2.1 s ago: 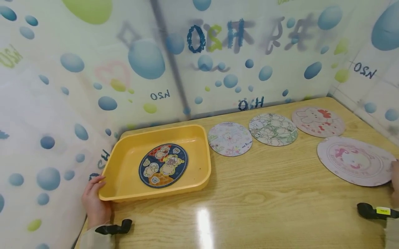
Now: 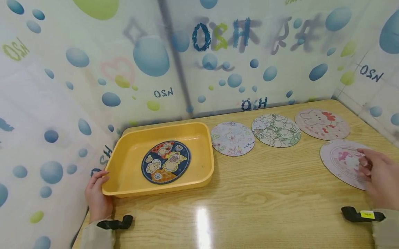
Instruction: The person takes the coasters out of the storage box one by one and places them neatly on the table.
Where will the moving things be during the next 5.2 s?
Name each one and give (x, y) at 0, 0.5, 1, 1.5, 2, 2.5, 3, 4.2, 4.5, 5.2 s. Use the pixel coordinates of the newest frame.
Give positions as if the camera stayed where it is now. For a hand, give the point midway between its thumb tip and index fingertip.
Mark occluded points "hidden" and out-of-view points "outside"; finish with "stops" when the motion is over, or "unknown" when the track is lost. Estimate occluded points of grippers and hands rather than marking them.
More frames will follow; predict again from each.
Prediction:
right hand: (361, 149) (331, 149) (321, 151) (306, 153) (292, 153) (285, 150) (274, 147) (264, 139) (265, 138) (260, 135)

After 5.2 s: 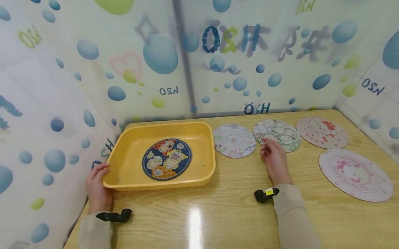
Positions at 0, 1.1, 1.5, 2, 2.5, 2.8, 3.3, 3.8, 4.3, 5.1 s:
right hand: (262, 139) (230, 136) (212, 143) (205, 149) (201, 152) (200, 153) (195, 154) (194, 149) (189, 152) (187, 164)

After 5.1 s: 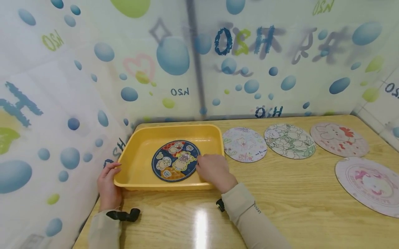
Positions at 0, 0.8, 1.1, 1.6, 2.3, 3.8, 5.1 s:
dark blue cartoon coaster: (176, 161) (177, 161) (176, 161) (176, 161) (176, 161) (173, 161) (160, 162)
right hand: (196, 166) (192, 171) (190, 169) (191, 170) (190, 167) (184, 160) (176, 156)

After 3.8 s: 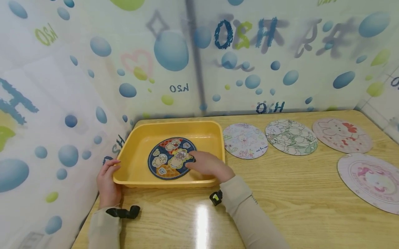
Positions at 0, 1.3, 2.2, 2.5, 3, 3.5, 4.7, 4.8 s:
dark blue cartoon coaster: (172, 158) (160, 160) (154, 161) (155, 161) (157, 161) (164, 160) (171, 157) (171, 157)
right hand: (184, 158) (176, 154) (160, 165) (156, 173) (165, 164) (174, 161) (186, 151) (186, 151)

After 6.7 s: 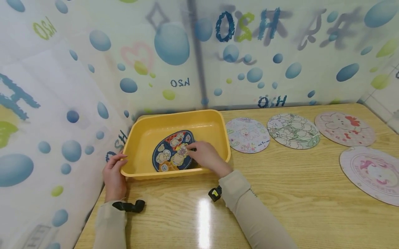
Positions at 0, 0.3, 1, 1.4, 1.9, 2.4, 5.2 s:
dark blue cartoon coaster: (173, 151) (178, 149) (181, 151) (181, 150) (183, 138) (193, 134) hidden
right hand: (183, 150) (186, 143) (189, 144) (191, 145) (196, 133) (211, 132) unknown

